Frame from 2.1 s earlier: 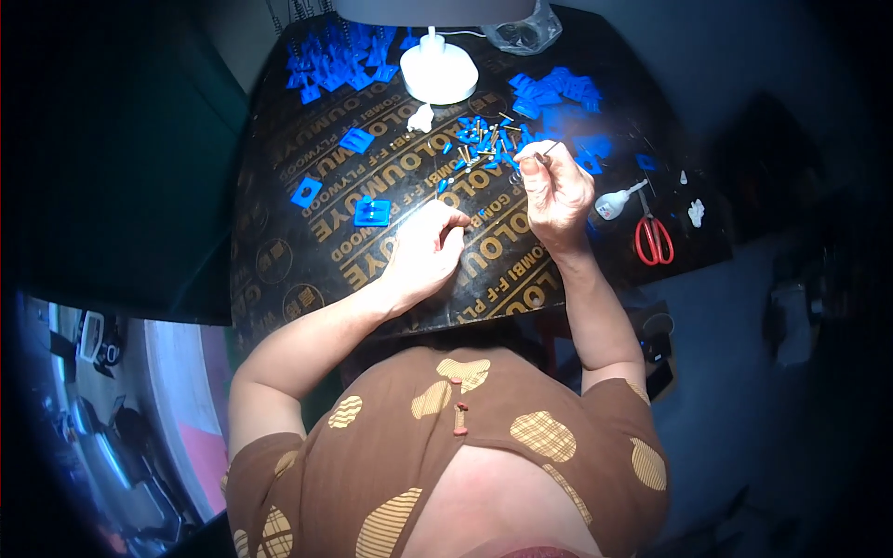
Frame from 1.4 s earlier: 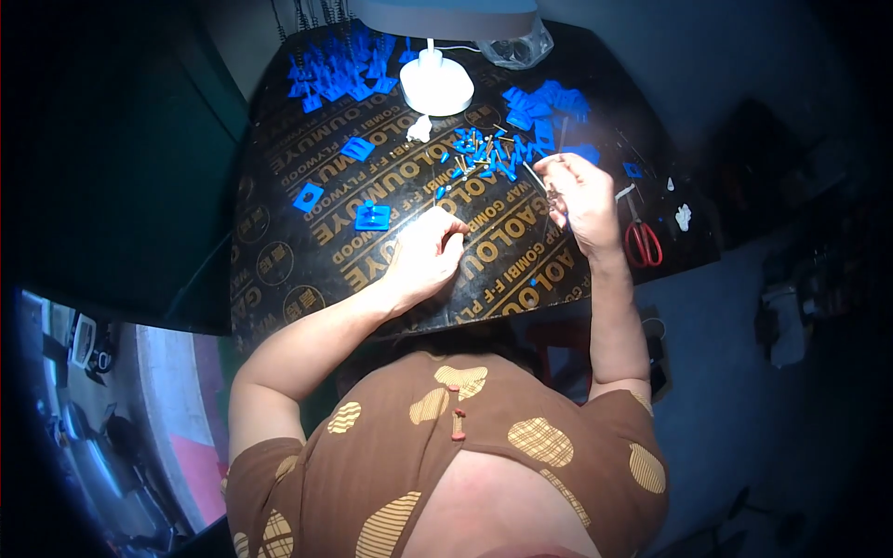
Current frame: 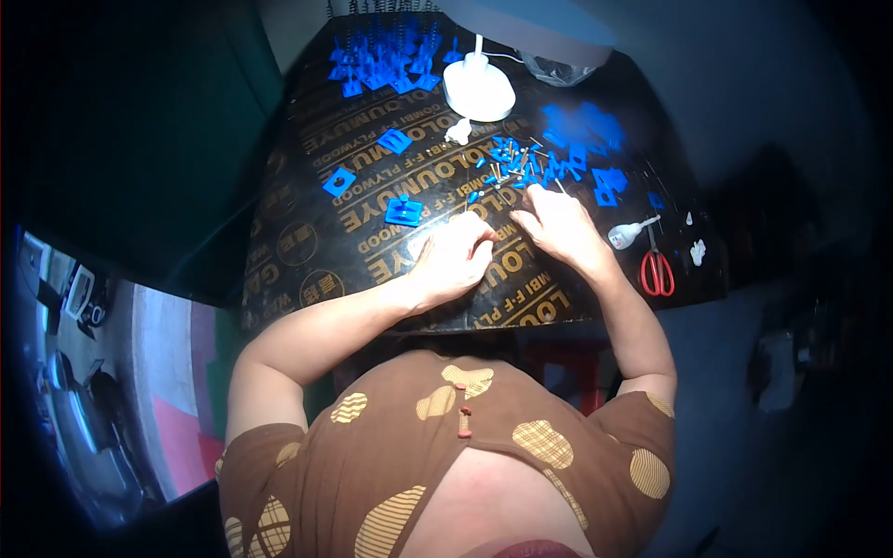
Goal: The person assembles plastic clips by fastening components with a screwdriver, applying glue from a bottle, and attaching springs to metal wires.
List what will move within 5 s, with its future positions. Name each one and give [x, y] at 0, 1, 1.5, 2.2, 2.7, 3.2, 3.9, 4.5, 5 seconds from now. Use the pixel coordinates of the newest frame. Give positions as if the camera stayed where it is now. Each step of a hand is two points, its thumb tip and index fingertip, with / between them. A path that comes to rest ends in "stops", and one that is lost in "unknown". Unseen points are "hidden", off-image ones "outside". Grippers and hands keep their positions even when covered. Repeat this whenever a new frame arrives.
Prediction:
coiled spring wire with blue tip: [543, 241] [543, 241] [543, 241] [543, 241] [539, 228] [598, 189] [616, 242] [593, 272] [582, 277]
small blue plastic cap: [473, 198] [473, 198] [473, 198] [473, 198] [473, 198] [473, 198] [483, 217] [493, 238] [496, 244]
left hand: [487, 244]/[491, 239] [371, 216]/[368, 195] [400, 209]/[397, 194] [388, 200]/[383, 172] [374, 197]/[376, 175] [470, 219]/[471, 212] [472, 206]/[473, 195] [479, 230]/[491, 229] [480, 233]/[494, 236]
right hand: [517, 214]/[533, 206] [551, 238]/[559, 230] [538, 237]/[547, 228] [547, 210]/[539, 198] [525, 227]/[520, 221] [565, 195]/[575, 181] [590, 240]/[598, 229] [590, 274]/[599, 264] [575, 281]/[583, 273]

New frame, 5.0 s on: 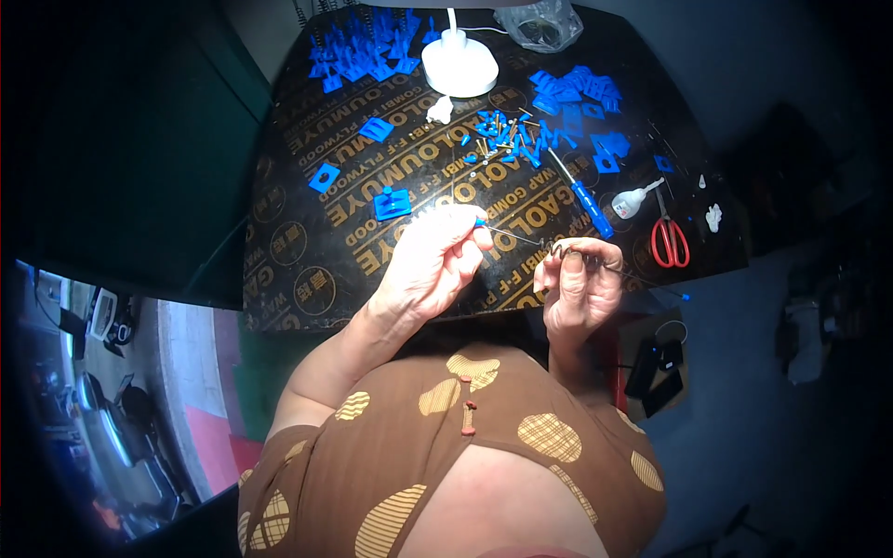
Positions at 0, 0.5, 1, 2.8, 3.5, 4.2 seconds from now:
coiled spring wire with blue tip: [569, 252] [569, 253] [575, 260] [579, 274] [573, 274] [561, 243]
small blue plastic cap: [480, 223] [484, 227] [481, 232] [484, 242] stops
left hand: [462, 214]/[478, 215] [467, 217]/[483, 219] [462, 219]/[481, 219] [464, 227]/[484, 229] [463, 226]/[478, 229] [470, 237]/[484, 228]
right hand: [569, 257]/[578, 247] [566, 259]/[576, 247] [575, 265]/[584, 254] [574, 276]/[587, 260] [562, 278]/[581, 268] [563, 242]/[564, 232]

